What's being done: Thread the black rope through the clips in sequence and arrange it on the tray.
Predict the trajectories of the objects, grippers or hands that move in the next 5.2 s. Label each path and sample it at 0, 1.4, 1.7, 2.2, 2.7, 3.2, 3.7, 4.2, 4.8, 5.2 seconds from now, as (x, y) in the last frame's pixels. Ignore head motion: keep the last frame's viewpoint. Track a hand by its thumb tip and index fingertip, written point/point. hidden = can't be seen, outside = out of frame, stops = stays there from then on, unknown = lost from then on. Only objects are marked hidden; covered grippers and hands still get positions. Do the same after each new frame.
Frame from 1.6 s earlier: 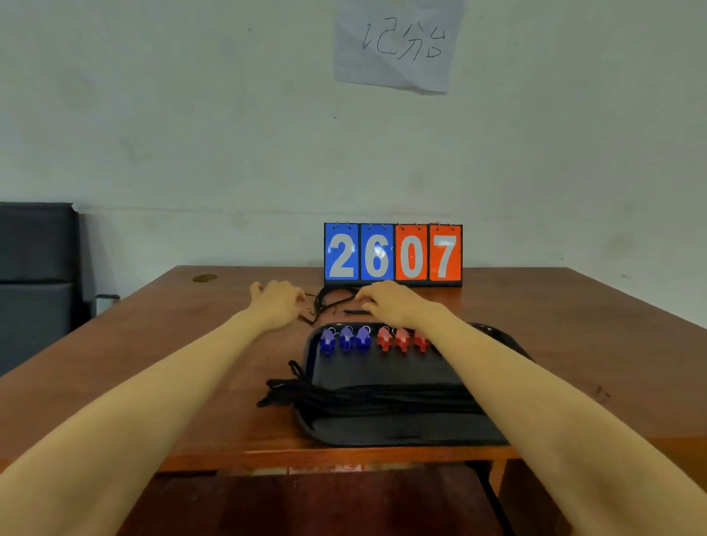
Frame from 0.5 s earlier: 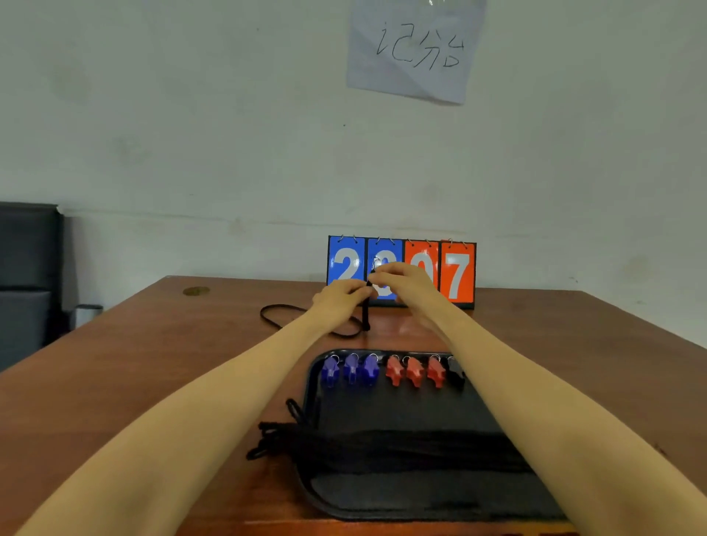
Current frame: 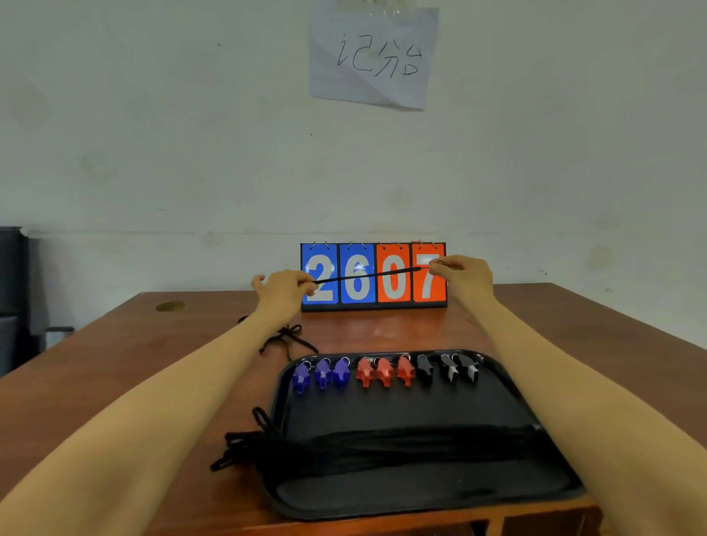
black lanyard rope: (351, 277) (414, 428) (412, 432) hidden hidden hidden hidden hidden hidden hidden
black lanyard rope: (284, 334) (284, 334) (284, 334) (284, 334) (284, 334) (275, 336) (279, 330) (278, 324) (288, 278) (359, 282)
left hand: (311, 277)/(315, 284) (263, 404)/(269, 410) (264, 399)/(274, 390) (324, 445)/(326, 427) (249, 333)/(261, 324) (268, 334)/(260, 329) (245, 324)/(247, 314) (277, 279)/(279, 282) (277, 272)/(281, 278) (259, 285)/(263, 290)
right hand: (431, 264)/(431, 261) (574, 412)/(570, 406) (588, 423)/(566, 393) (525, 444)/(506, 423) (343, 330)/(342, 317) (285, 334)/(287, 329) (286, 320)/(286, 322) (295, 270)/(293, 258) (362, 250)/(358, 260) (477, 269)/(472, 273)

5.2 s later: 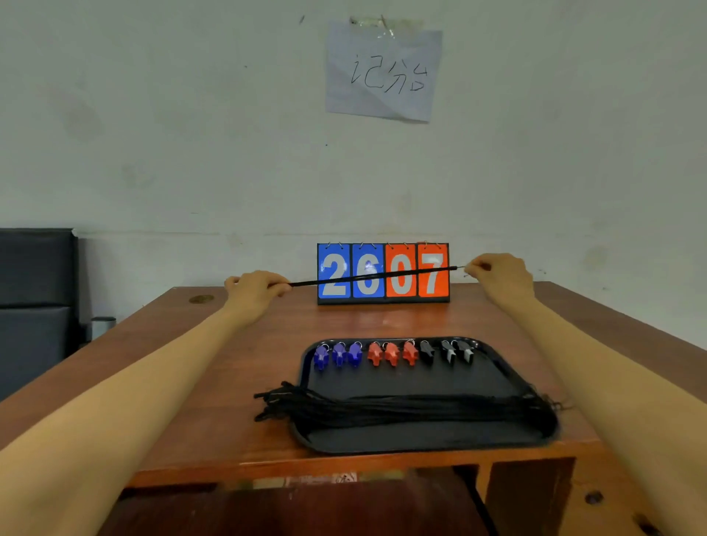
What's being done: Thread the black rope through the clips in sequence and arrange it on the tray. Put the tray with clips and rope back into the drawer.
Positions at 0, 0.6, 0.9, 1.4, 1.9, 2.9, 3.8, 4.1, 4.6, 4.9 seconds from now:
black lanyard rope: (370, 276) (409, 361) (409, 391) (415, 400) hidden hidden hidden hidden hidden hidden
black tray with clips and ropes: (414, 393) (414, 393) (414, 393) (414, 393) (414, 393) (409, 391) (415, 440) outside outside outside
left hand: (287, 278)/(289, 283) (304, 348)/(305, 349) (304, 374)/(303, 382) (322, 372)/(323, 356) (336, 403)/(333, 385) (312, 362)/(303, 341) (279, 390)/(280, 373) (250, 479)/(257, 456) outside/(214, 514) outside
right hand: (471, 265)/(467, 269) (543, 351)/(538, 359) (543, 379)/(540, 384) (525, 377)/(510, 360) (517, 403)/(496, 387) (499, 363)/(494, 355) (543, 392)/(528, 374) (587, 484)/(566, 447) outside/(558, 525) outside

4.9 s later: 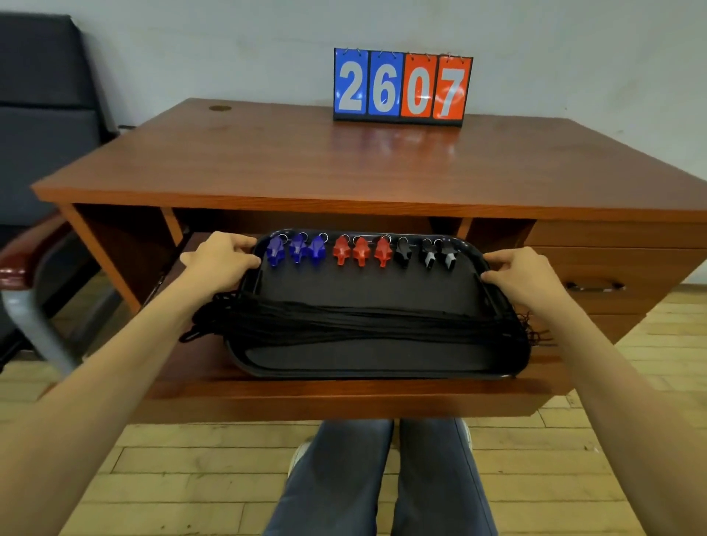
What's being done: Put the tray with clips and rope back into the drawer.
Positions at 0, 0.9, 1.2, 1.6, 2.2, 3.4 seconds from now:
black tray with clips and ropes: (373, 304) (346, 308) stops
wooden sliding drawer: (315, 343) (315, 343) (315, 343) (315, 343) (307, 284) (313, 245)
left hand: (259, 251)/(259, 237) (242, 264)/(237, 250) (288, 262)/(272, 232) (328, 339)/(324, 322) (358, 316)/(340, 318) (349, 248)/(340, 236)
right hand: (484, 273)/(478, 258) (446, 278)/(452, 260) (429, 282)/(443, 251) (403, 322)/(411, 296) (393, 313)/(398, 316) (384, 251)/(389, 243)

